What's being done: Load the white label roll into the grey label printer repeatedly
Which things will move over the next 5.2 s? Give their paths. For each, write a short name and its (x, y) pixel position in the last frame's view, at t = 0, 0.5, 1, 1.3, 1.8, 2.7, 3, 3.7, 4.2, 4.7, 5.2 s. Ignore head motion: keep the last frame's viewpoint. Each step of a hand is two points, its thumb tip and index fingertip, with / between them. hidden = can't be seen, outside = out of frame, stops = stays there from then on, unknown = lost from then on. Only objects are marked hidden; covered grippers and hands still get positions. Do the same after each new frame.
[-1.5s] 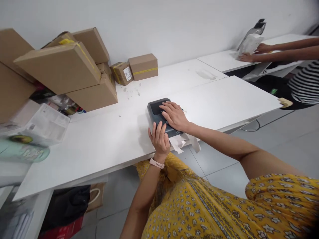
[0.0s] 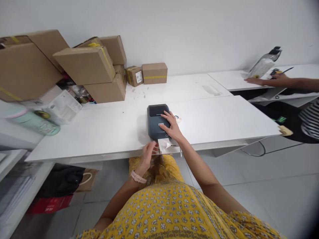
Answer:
grey label printer: (159, 121) (159, 120) (159, 119) (159, 120) (159, 121) (159, 117) (158, 115) stops
small white label roll: hidden hidden hidden hidden hidden (159, 121) (159, 121) (158, 121) (159, 121) (201, 113) (184, 115)
left hand: (154, 139)/(157, 143) (168, 136)/(169, 146) (167, 136)/(170, 145) (168, 137)/(167, 144) (167, 137)/(167, 145) (143, 120)/(144, 113) (154, 120)/(147, 113) (157, 124)/(150, 115) (156, 125)/(148, 113) (154, 125)/(151, 115) (153, 125)/(151, 115)
right hand: (159, 123)/(160, 115) (162, 122)/(160, 116) (162, 123)/(160, 113) (162, 124)/(160, 114) (162, 124)/(160, 114) (170, 108)/(169, 99) (163, 80)/(168, 69) (158, 118)/(155, 120) (158, 122)/(154, 119) (202, 111)/(203, 105) (181, 118)/(183, 112)

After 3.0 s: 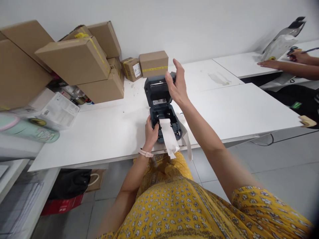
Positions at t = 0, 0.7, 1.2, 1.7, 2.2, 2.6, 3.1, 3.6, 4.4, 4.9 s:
grey label printer: (162, 116) (162, 112) (162, 111) (162, 112) (162, 111) (163, 112) (163, 112) (163, 111) (162, 106) (162, 106)
small white label roll: (164, 121) (163, 121) (164, 121) (214, 111) (191, 112) (179, 104) stops
large white label roll: (183, 115) (183, 115) (183, 115) (183, 115) (183, 115) (183, 115) (183, 115) (195, 108) (163, 116) (163, 117)
left hand: (158, 120)/(150, 113) (161, 125)/(153, 115) (160, 126)/(151, 113) (158, 126)/(153, 114) (157, 126)/(154, 114) (157, 126)/(154, 115) (159, 126)/(151, 112) (158, 126)/(156, 114) (154, 122)/(158, 127) (155, 123)/(156, 128)
right hand: (168, 75)/(171, 60) (162, 118)/(158, 120) (163, 122)/(157, 119) (214, 108)/(215, 100) (188, 115)/(189, 108) (179, 106)/(179, 100) (183, 121)/(181, 105) (190, 115)/(195, 96) (163, 122)/(148, 108) (161, 126)/(150, 111)

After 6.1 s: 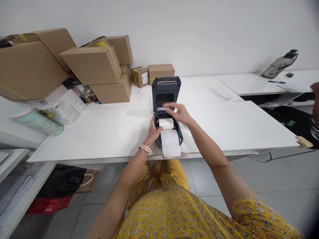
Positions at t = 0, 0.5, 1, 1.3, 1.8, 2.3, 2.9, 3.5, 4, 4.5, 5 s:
grey label printer: (166, 116) (166, 116) (170, 118) (169, 124) stops
left hand: (163, 127)/(154, 115) (165, 129)/(158, 116) (180, 153)/(177, 135) (181, 164)/(183, 151) (162, 133)/(152, 126) (164, 139)/(156, 131) (172, 147)/(171, 149) (162, 147)/(161, 158) (155, 142)/(154, 136) (159, 142)/(154, 132) (160, 142)/(155, 132)
right hand: (165, 114)/(161, 111) (177, 74)/(169, 77) (183, 112)/(174, 107) (183, 127)/(173, 124) (178, 133)/(182, 125) (178, 134)/(178, 125) (179, 134)/(172, 130) (168, 134)/(169, 133) (163, 140)/(168, 133) (165, 139)/(169, 130) (177, 134)/(180, 125)

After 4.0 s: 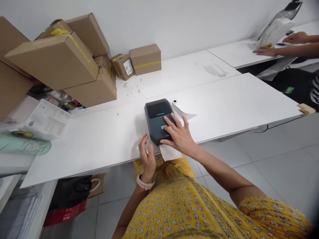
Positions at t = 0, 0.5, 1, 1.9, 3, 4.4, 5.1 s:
grey label printer: (160, 121) (160, 121) (162, 122) (157, 111) stops
small white label roll: (175, 103) (175, 103) (175, 103) (175, 103) (175, 103) (189, 89) (160, 124)
large white label roll: (159, 121) (159, 121) (159, 121) (159, 121) (190, 113) (181, 116) (181, 116)
left hand: (150, 144)/(148, 137) (155, 143)/(147, 133) (155, 143)/(149, 132) (151, 121)/(144, 114) (150, 125)/(145, 113) (150, 125)/(147, 114) (153, 123)/(147, 114)
right hand: (159, 141)/(163, 130) (160, 139)/(164, 128) (173, 132)/(175, 120) (156, 63)/(158, 54) (187, 125)/(175, 102) (185, 90)/(180, 89) (159, 124)/(157, 124)

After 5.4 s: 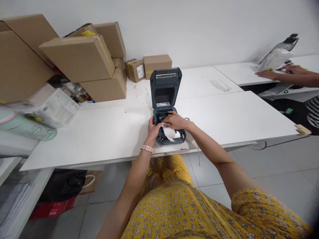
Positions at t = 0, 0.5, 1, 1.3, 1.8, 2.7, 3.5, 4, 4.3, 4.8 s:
grey label printer: (167, 112) (167, 112) (167, 112) (167, 115) (168, 117) (170, 122) stops
left hand: (161, 124)/(156, 115) (160, 125)/(158, 116) (161, 123)/(157, 116) (162, 123)/(157, 115) (163, 124)/(156, 115) (179, 161)/(180, 167) (180, 144)/(180, 151) (178, 143)/(180, 154) (169, 146)/(170, 154) (161, 139)/(156, 129)
right hand: (165, 124)/(162, 124) (167, 130)/(162, 128) (166, 134)/(162, 128) (174, 98)/(169, 93) (184, 80)/(177, 75) (180, 129)/(176, 129) (182, 128)/(176, 128) (176, 133)/(172, 128) (168, 135)/(170, 131) (177, 136)/(177, 125)

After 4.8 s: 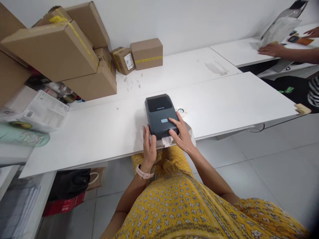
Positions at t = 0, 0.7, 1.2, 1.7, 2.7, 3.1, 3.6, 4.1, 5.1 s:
grey label printer: (161, 116) (158, 111) (160, 109) (159, 105) (159, 107) (159, 107) (159, 106) (160, 108) (158, 103)
small white label roll: (161, 118) (161, 118) (161, 118) (160, 117) (192, 104) (172, 101) (172, 102) (172, 102) hidden
large white label roll: (181, 112) (181, 112) (181, 112) (181, 112) (181, 112) (181, 112) (181, 113) (191, 106) (161, 114)
left hand: (153, 135)/(148, 125) (154, 116)/(147, 109) (154, 117)/(147, 109) (149, 119)/(144, 107) (149, 118)/(148, 109) (149, 118)/(148, 109) (148, 118)/(147, 108) (149, 118)/(145, 107) (148, 118)/(144, 107)
right hand: (169, 131)/(169, 119) (154, 62)/(157, 44) (152, 93)/(151, 95) (159, 116)/(156, 114) (189, 109)/(190, 105) (173, 103)/(171, 98) (184, 119)/(183, 110) (182, 119)/(178, 106) (161, 122)/(153, 109)

